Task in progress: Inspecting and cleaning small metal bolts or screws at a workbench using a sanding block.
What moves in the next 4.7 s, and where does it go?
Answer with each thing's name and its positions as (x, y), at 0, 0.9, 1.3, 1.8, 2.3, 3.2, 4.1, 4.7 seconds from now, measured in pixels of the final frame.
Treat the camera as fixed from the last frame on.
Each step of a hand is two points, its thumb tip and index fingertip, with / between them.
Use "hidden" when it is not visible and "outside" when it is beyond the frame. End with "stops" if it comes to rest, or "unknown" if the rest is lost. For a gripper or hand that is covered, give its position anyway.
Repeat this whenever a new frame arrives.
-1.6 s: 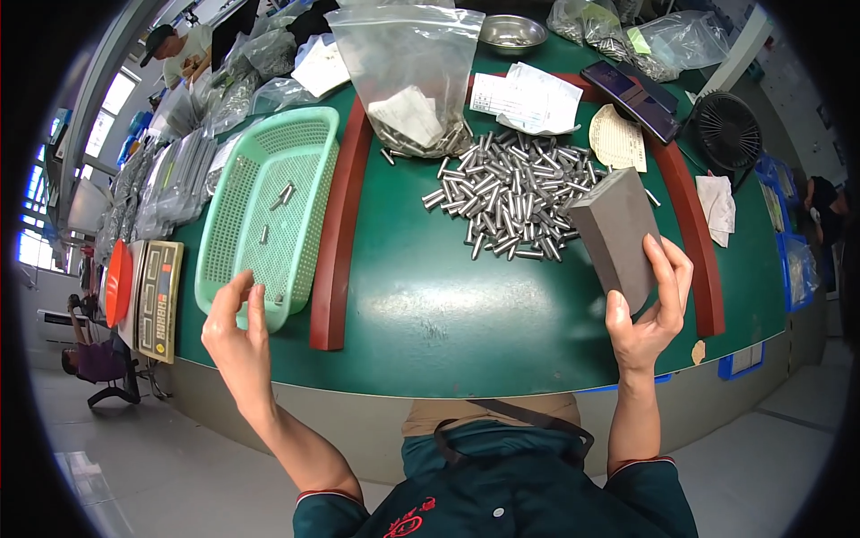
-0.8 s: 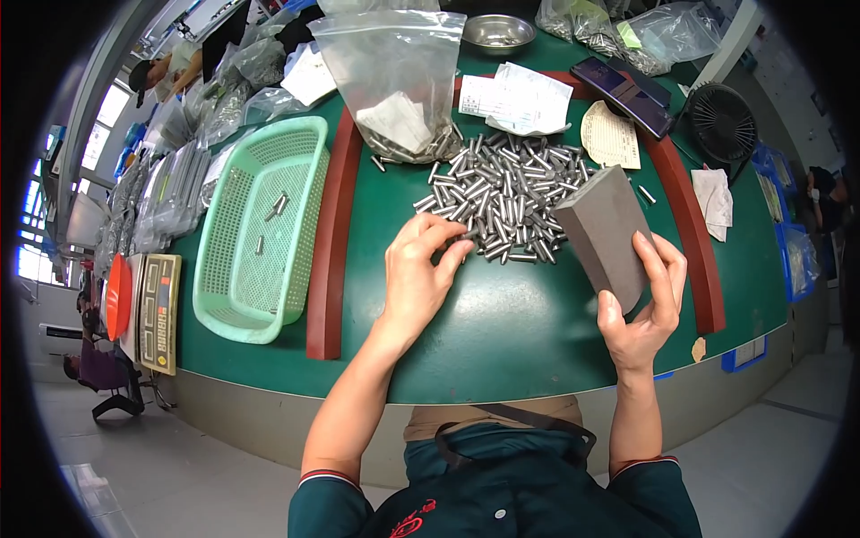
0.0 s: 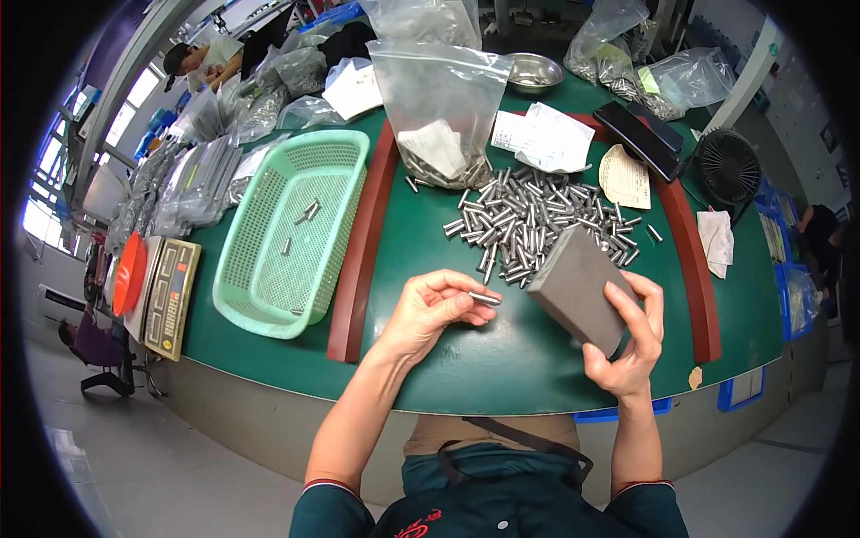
gray sanding block: (582, 288) (590, 277) (601, 271) hidden hidden (536, 292) (552, 271) (540, 282)
small metal bolt: (485, 299) (472, 300) (468, 299) (465, 299) (474, 301) (490, 324) (488, 332) (482, 341)
left hand: (466, 297)/(479, 288) (457, 292)/(476, 278) (457, 294)/(474, 280) (456, 287)/(468, 273) (472, 311)/(472, 282) (474, 328)/(482, 315) (470, 331)/(476, 328) (470, 328)/(482, 332)
right hand: (584, 347)/(603, 287) (590, 333)/(609, 277) (602, 328)/(622, 272) unknown

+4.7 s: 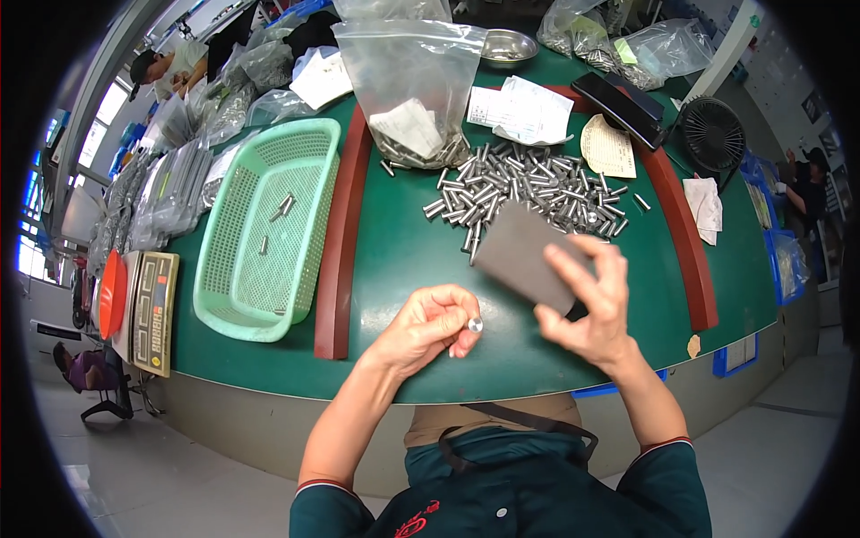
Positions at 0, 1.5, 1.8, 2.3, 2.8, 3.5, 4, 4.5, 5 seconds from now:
gray sanding block: (529, 258) (531, 255) (536, 250) (509, 285) (501, 319) (550, 257) (549, 256) (532, 264) (552, 251)
small metal bolt: (474, 324) (487, 311) (488, 315) hidden hidden (462, 283) (458, 280) (471, 321) (467, 299)
left hand: (461, 312)/(473, 315) (471, 318)/(480, 300) (475, 326)/(483, 309) (477, 321)/(479, 304) (468, 315)/(468, 302) (449, 291)/(463, 267) (445, 274)/(461, 262) (451, 312)/(464, 318) (456, 289)/(473, 294)
right hand: (545, 309)/(551, 251) (540, 309)/(555, 252) (546, 305)/(565, 246) (528, 339)/(536, 281) (522, 364)/(524, 308) (557, 312)/(584, 253) (556, 312)/(583, 251) (540, 323)/(558, 259) (553, 306)/(576, 247)

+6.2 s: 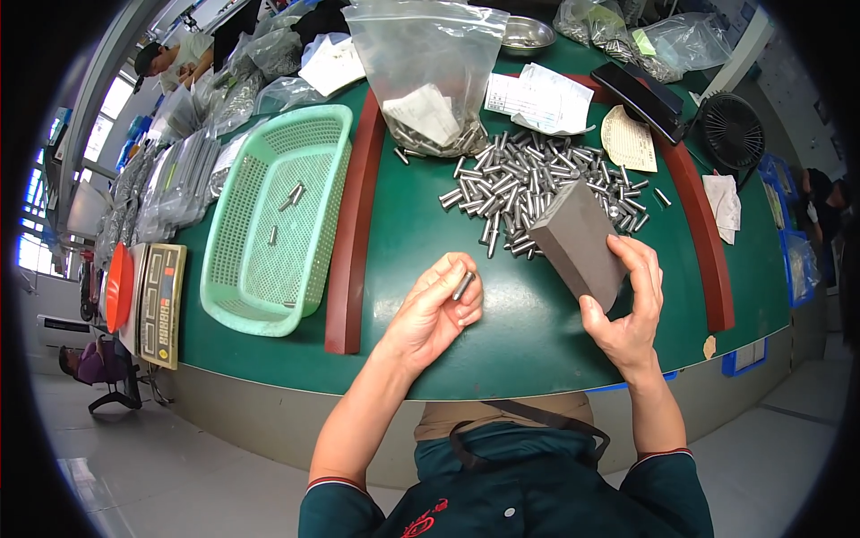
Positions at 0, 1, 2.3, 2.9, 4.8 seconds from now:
small metal bolt: (462, 285) (465, 258) hidden hidden hidden
small metal bolt: hidden hidden (450, 197) hidden (471, 250)
small metal bolt: hidden hidden (453, 204) hidden (466, 261)
left hand: (453, 258)/(471, 268) (441, 258)/(467, 263) (435, 225)/(429, 209) (436, 230)/(434, 226) (457, 244)/(483, 247)

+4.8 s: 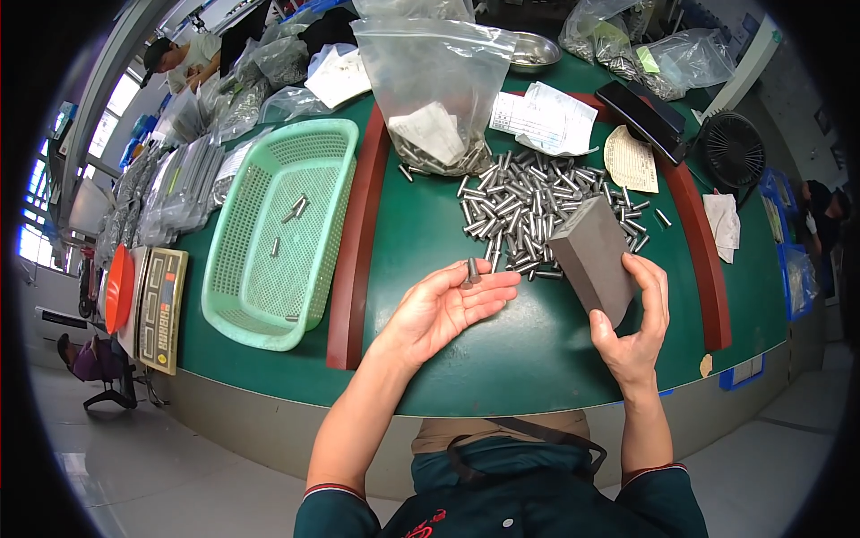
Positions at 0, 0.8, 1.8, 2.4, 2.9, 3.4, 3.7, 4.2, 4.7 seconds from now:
gray sanding block: hidden (594, 261) (592, 258) (585, 261) (526, 265) (505, 260) (499, 282) (575, 179) (495, 258)
small metal bolt: (473, 270) (438, 264) (479, 288) (479, 282) (496, 308) (501, 287) (505, 275) (510, 253) hidden
small metal bolt: (468, 281) (443, 256) (508, 309) stops
left hand: (459, 264)/(485, 268) (428, 255)/(446, 253) (486, 289)/(485, 284) (469, 276)/(477, 280) (482, 296)/(493, 287) (515, 250)/(525, 233) (491, 236)/(505, 234) (497, 244)/(502, 252) (489, 239)/(488, 226)

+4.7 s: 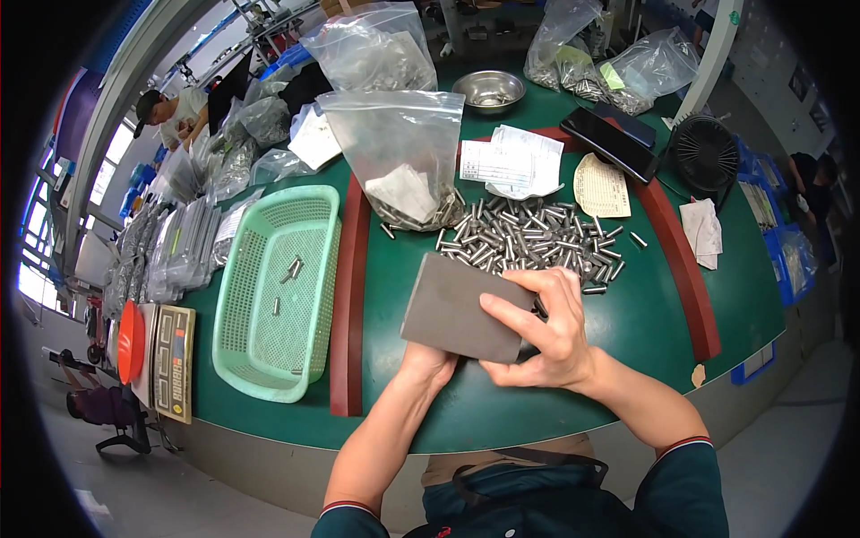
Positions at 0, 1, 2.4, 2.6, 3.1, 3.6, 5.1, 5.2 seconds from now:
gray sanding block: (465, 309) (476, 308) (492, 286) (519, 235) (464, 329) (544, 216) (509, 244) (471, 307)
small metal bolt: hidden hidden hidden (489, 319) (481, 314) (472, 309) (479, 316) (478, 313)
left hand: (462, 289)/(462, 276) (463, 302)/(465, 288) (461, 300)/(476, 285) (467, 312)/(482, 310) (465, 293)/(473, 284) (461, 291)/(467, 312) (466, 297)/(475, 300) (455, 287)/(466, 283)
right hand: (495, 341)/(493, 283) (503, 351)/(503, 288) (505, 340)/(513, 277) (519, 307)/(533, 244) (508, 348)/(504, 289) (544, 274)/(566, 213) (507, 313)/(521, 253) (494, 349)/(492, 295)

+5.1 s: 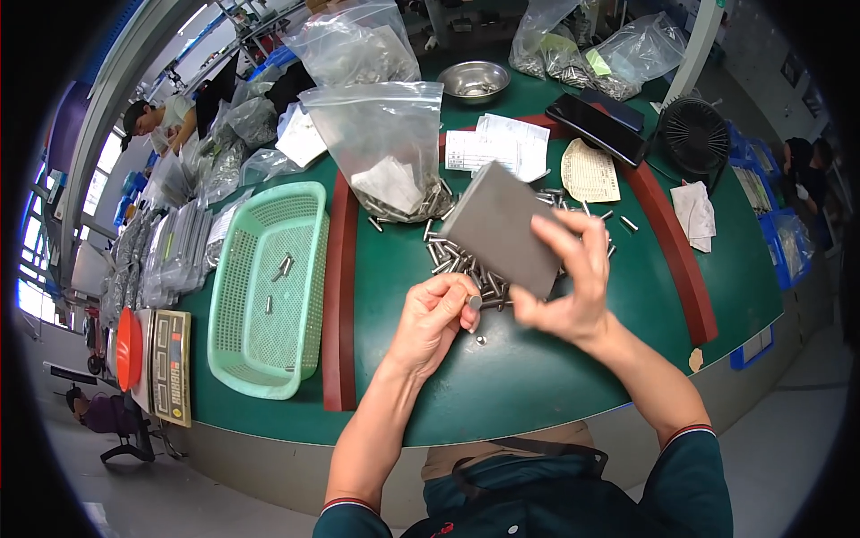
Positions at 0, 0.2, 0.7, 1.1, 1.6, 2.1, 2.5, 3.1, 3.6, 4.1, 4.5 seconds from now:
gray sanding block: (503, 229) (464, 293) (531, 212) (531, 212) (530, 212) (529, 212) (531, 212) hidden hidden (535, 212) (534, 205)
small metal bolt: (474, 303) (473, 300) (469, 292) (463, 285) (444, 281) (450, 293) (467, 288) (466, 280) (452, 273) (335, 252) hidden
left hand: (460, 283)/(469, 287) (450, 274)/(461, 271) (448, 279)/(462, 288) (453, 279)/(462, 283) (424, 261)/(454, 279) (432, 264)/(455, 279) (438, 269)/(463, 281) (444, 273)/(465, 271) (443, 273)/(463, 271) (329, 259)/(336, 238) (458, 295)/(445, 316)
right hand: (502, 299)/(515, 237) (489, 337)/(485, 280) (533, 269)/(558, 206) stops

